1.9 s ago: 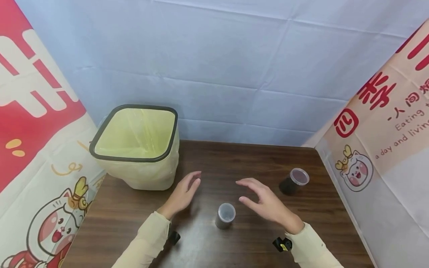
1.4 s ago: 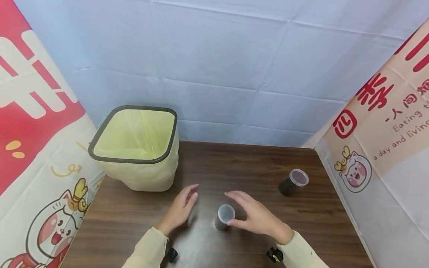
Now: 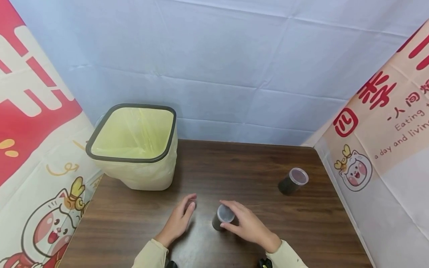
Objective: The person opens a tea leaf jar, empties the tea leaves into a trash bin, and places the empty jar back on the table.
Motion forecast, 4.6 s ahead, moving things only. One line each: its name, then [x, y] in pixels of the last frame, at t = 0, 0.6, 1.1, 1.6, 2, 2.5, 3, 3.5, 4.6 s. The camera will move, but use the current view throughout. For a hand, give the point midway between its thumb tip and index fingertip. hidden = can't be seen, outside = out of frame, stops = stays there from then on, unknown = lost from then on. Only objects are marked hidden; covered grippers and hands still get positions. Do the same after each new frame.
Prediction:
clear lidded jar of tea leaves: [223, 217] [220, 208] [216, 207] [215, 208] [215, 208] [215, 206] stops
left hand: [200, 199] [209, 206] [215, 208] [218, 210] [220, 211] [219, 213] [221, 209] stops
right hand: [226, 212] [229, 201] [227, 200] stops

